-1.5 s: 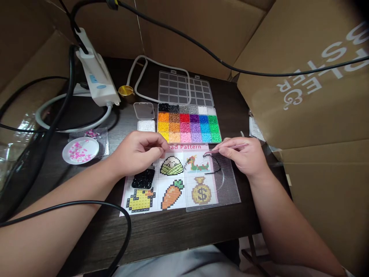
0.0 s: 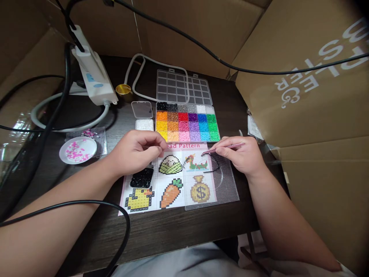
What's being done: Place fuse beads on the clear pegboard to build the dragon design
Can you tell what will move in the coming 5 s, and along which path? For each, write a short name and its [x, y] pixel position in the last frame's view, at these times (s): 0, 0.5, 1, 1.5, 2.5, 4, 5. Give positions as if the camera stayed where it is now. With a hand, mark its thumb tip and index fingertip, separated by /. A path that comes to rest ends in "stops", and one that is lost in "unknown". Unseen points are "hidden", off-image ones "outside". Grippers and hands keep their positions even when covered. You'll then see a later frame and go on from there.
pink tweezers: [224, 148] [225, 146] [232, 137] [233, 136] [229, 137] [229, 140] [228, 140]
right hand: [214, 149]/[212, 150] [215, 146]/[214, 148] [226, 133]/[223, 135] [230, 129]/[229, 132] [225, 133]/[221, 134] [222, 137]/[219, 140] [220, 138]/[217, 142]

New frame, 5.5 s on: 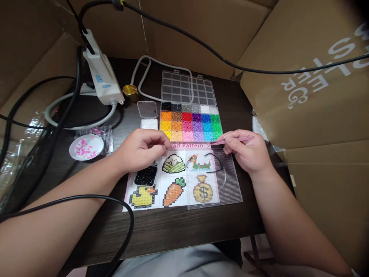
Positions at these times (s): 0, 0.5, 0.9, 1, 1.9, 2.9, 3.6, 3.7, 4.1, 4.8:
pink tweezers: [232, 140] [232, 140] [230, 144] [229, 145] [226, 147] [228, 148] [230, 143] [232, 141] [233, 138] [234, 137]
right hand: [223, 138]/[220, 142] [222, 138]/[219, 141] [223, 142]/[220, 145] [221, 143]/[219, 146] [217, 146]/[214, 149] [219, 146]/[216, 151] [223, 141]/[220, 145] [226, 138]/[222, 142] [229, 135]/[224, 136] [228, 134]/[224, 135]

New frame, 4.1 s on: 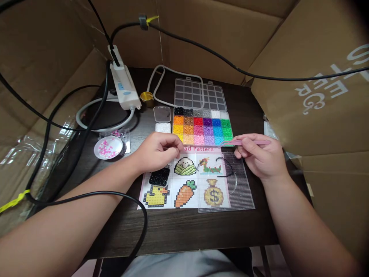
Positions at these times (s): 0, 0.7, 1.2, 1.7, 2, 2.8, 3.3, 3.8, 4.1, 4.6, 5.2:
pink tweezers: [246, 142] [247, 142] [248, 141] [241, 140] [232, 152] [227, 157] [227, 157] [227, 157] [230, 156] [241, 154] [241, 155]
small box of black beads: [159, 176] [159, 176] [159, 176] [159, 175] [161, 176] [166, 172] stops
left hand: [177, 153]/[182, 155] [176, 153]/[181, 155] [175, 150]/[180, 153] [174, 149]/[179, 152] [173, 148]/[179, 151] [174, 145]/[179, 147] stops
right hand: [241, 139]/[236, 140] [241, 138]/[236, 139] [242, 138]/[237, 139] [232, 139]/[227, 140] [223, 152]/[218, 152] [218, 155]/[215, 158] [216, 156]/[213, 159] [216, 156]/[213, 158] [219, 155]/[217, 156] [233, 152]/[230, 155] [230, 155]/[228, 157]

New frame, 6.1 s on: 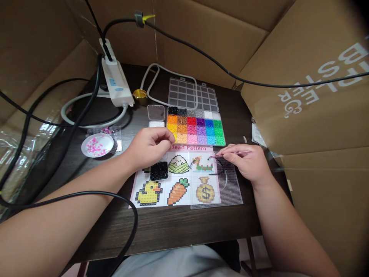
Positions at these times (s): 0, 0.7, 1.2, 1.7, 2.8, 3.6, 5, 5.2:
pink tweezers: [231, 153] [231, 152] [231, 152] [230, 154] [231, 153] [219, 157] [232, 155] [231, 155]
right hand: [221, 153]/[218, 156] [223, 151]/[220, 153] [223, 151]/[220, 153] [221, 154]/[219, 155] [219, 153]/[217, 154] [208, 158]/[206, 159] [222, 154]/[220, 156] [222, 154]/[220, 156]

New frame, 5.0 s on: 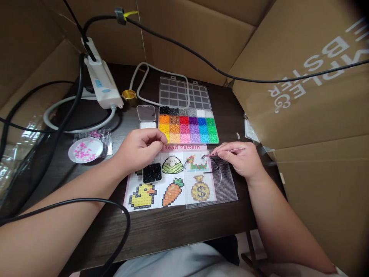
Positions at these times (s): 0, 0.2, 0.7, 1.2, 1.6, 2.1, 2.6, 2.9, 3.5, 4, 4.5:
pink tweezers: [225, 152] [224, 153] [224, 152] [223, 153] [223, 153] [223, 153] [223, 149] [224, 149] [209, 155] stops
right hand: [215, 152]/[213, 154] [215, 152]/[213, 154] [215, 153]/[213, 154] [214, 156]/[212, 156] [214, 155]/[212, 155] [215, 153]/[213, 153] [212, 150]/[211, 150] [212, 149]/[211, 149] [200, 157]/[197, 158] stops

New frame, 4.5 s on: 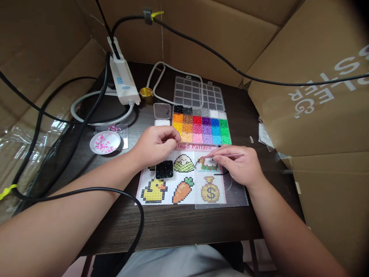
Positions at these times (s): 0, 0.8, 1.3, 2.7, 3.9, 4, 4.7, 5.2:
pink tweezers: [222, 155] [234, 151] [237, 153] [238, 154] [244, 143] [244, 143] [224, 155] [224, 155]
right hand: [212, 157]/[210, 158] [224, 151]/[222, 151] [228, 153]/[226, 154] [228, 154]/[226, 155] [239, 139]/[234, 139] [239, 139]/[234, 140] [215, 156]/[212, 156] [214, 156]/[211, 156]

